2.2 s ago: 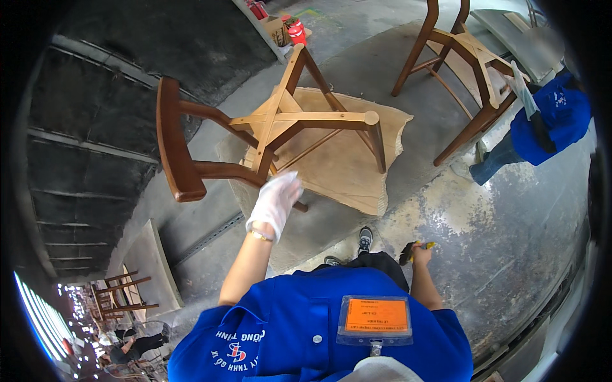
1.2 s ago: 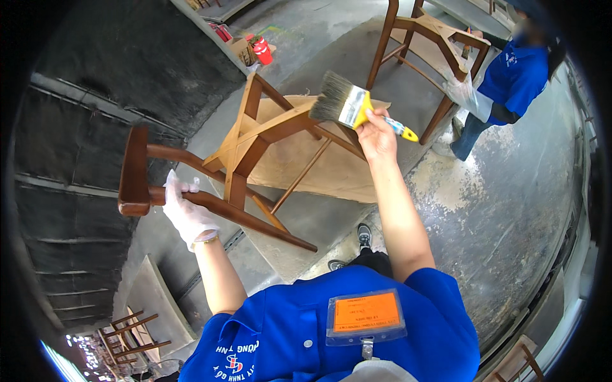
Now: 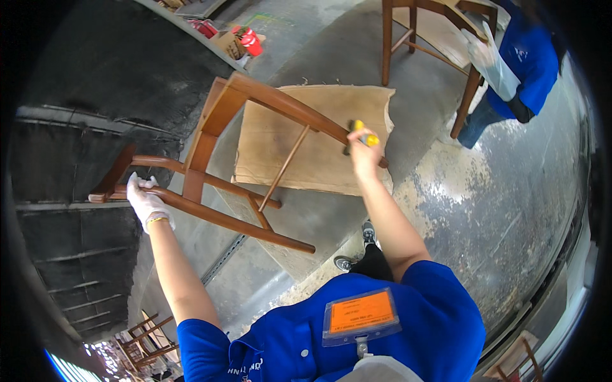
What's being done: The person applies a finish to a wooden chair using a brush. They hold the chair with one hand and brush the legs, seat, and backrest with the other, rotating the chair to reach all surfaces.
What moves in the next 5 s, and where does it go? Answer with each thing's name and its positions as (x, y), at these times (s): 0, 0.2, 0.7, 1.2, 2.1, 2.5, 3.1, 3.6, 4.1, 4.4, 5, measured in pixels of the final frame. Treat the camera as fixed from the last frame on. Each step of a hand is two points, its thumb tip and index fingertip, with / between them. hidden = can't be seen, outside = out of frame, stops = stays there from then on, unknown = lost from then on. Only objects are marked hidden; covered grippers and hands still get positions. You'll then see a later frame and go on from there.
wooden chair frame: (210, 143) (204, 150) (210, 143) (209, 154) (208, 147) (209, 141) (216, 137) (219, 132) (215, 138) (231, 138) (294, 96)
yellow-handled paintbrush: (360, 136) (278, 80) (410, 175) (236, 139) (151, 207) (286, 237) (287, 199) (319, 212) (358, 188) (439, 200) (416, 110)
left hand: (133, 175)/(138, 183) (136, 175)/(140, 182) (137, 174)/(146, 182) (145, 178)/(156, 184) (111, 199)/(120, 178) (141, 166)/(142, 163) (142, 150)/(147, 159) (152, 152)/(159, 159) (146, 171)/(155, 184) (191, 190)/(203, 200) (367, 78)/(344, 77)
right hand: (353, 137)/(355, 136) (280, 87)/(290, 86) (403, 162)/(408, 159) (238, 153)/(241, 156) (164, 210)/(166, 209) (294, 244)/(296, 243) (284, 201)/(290, 199) (312, 205)/(317, 205) (356, 187)/(364, 184) (438, 195)/(443, 191) (425, 111)/(433, 110)

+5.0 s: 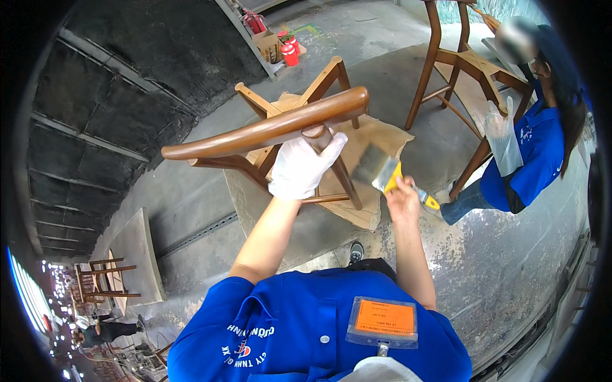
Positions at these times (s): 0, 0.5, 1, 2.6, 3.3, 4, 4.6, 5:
wooden chair frame: (282, 134) (291, 142) (280, 170) (273, 96) (270, 102) (266, 112) (264, 110) (264, 108)
yellow-handled paintbrush: (390, 178) (377, 190) (381, 175) (351, 195) (365, 146) (202, 52) (170, 70) (244, 144)
left hand: (337, 143)/(321, 135) (238, 145)/(231, 141) (217, 172)/(220, 175) (223, 91)/(220, 95) (229, 99)/(224, 101) (240, 110)/(236, 112) (239, 107)/(240, 109) (178, 93)/(222, 82)
right hand: (399, 181)/(408, 182) (380, 188)/(388, 189) (388, 187)/(400, 191) (343, 202)/(348, 207) (362, 135)/(364, 136) (208, 57)/(197, 59) (182, 76)/(174, 79) (245, 153)/(246, 153)

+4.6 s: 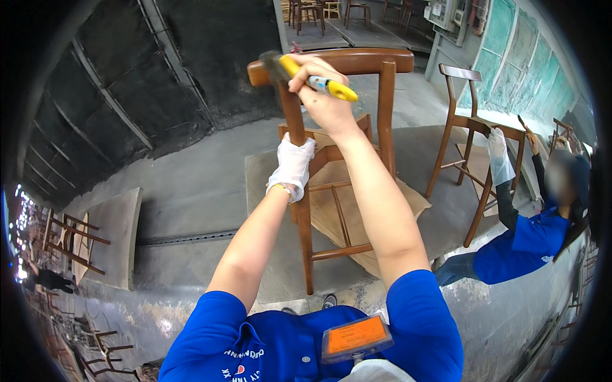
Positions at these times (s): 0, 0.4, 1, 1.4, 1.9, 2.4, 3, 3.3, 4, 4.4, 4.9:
wooden chair frame: (330, 148) (338, 146) (348, 142) (348, 146) (354, 142) (360, 142) (366, 130) (362, 134) (368, 130) (363, 132) (375, 134)
yellow-handled paintbrush: (301, 74) (307, 170) (312, 305) (334, 283) (369, 242) (400, 248) (418, 264) (421, 182) (362, 150) (376, 143) (447, 208)
left hand: (311, 136)/(307, 138) (269, 96)/(307, 107) (326, 102)/(330, 104) (323, 99)/(323, 106) (326, 102)/(323, 108) (331, 100)/(327, 104) (326, 96)/(322, 107) (326, 102)/(323, 108) (337, 106)/(334, 115) (338, 104)/(334, 109) (341, 75)/(343, 79)
right hand: (308, 86)/(302, 84) (305, 179)/(306, 179) (312, 303)/(315, 301) (337, 278)/(343, 280) (369, 249)/(368, 249) (393, 256)/(398, 260) (416, 253)/(421, 254) (417, 173)/(422, 176) (358, 163)/(361, 164) (374, 152)/(375, 151) (442, 211)/(441, 214)

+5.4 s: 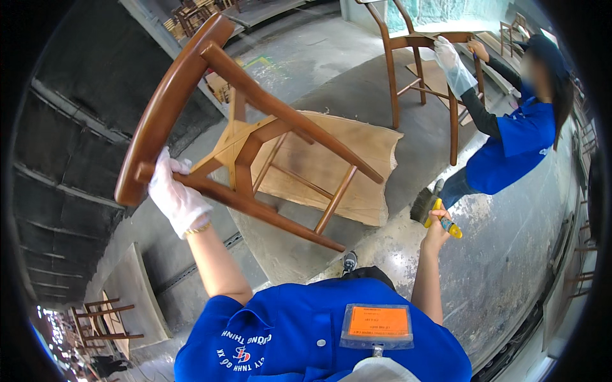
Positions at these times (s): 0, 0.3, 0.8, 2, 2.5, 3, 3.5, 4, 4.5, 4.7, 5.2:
wooden chair frame: (244, 143) (259, 150) (300, 146) (288, 146) (287, 108) (280, 100) (282, 108) (282, 110) (289, 107) (293, 111) (308, 120)
yellow-handled paintbrush: (434, 213) (441, 223) (411, 214) (368, 133) (394, 207) (367, 138) (306, 122) (259, 186) (319, 275) (291, 233) (339, 222)
left hand: (169, 150)/(176, 162) (237, 124)/(225, 124) (321, 177)/(314, 161) (247, 202)/(239, 203) (222, 127)/(220, 129) (225, 115)/(223, 116) (233, 134)/(233, 134) (222, 124)/(239, 123) (245, 120)/(245, 114) (248, 124)/(248, 119) (274, 157)/(263, 149)
right hand: (430, 212)/(433, 214) (438, 223)/(440, 223) (407, 215)/(411, 213) (371, 137)/(381, 140) (393, 206)/(399, 206) (360, 136)/(359, 136) (304, 127)/(303, 128) (266, 196)/(269, 197) (321, 280)/(318, 280) (301, 243)/(300, 239) (334, 229)/(337, 230)

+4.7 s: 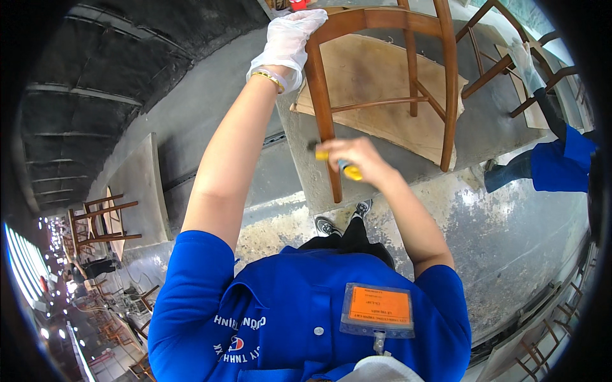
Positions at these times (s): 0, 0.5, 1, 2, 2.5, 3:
wooden chair frame: (373, 27) (391, 42) (419, 54) (425, 63) (434, 74) (436, 68)
yellow-handled paintbrush: (332, 159) (385, 164) (416, 120) (424, 172) (420, 173) (372, 139)
left hand: (322, 18)/(322, 14) (348, 65)/(333, 52) (354, 117)/(345, 116) (344, 97)/(331, 94) (350, 115)/(341, 114) (294, 255)/(292, 246)
right hand: (339, 173)/(341, 169) (377, 170)/(381, 172) (413, 125)/(415, 121) (425, 180)/(423, 178) (416, 177)/(417, 174) (370, 131)/(378, 132)

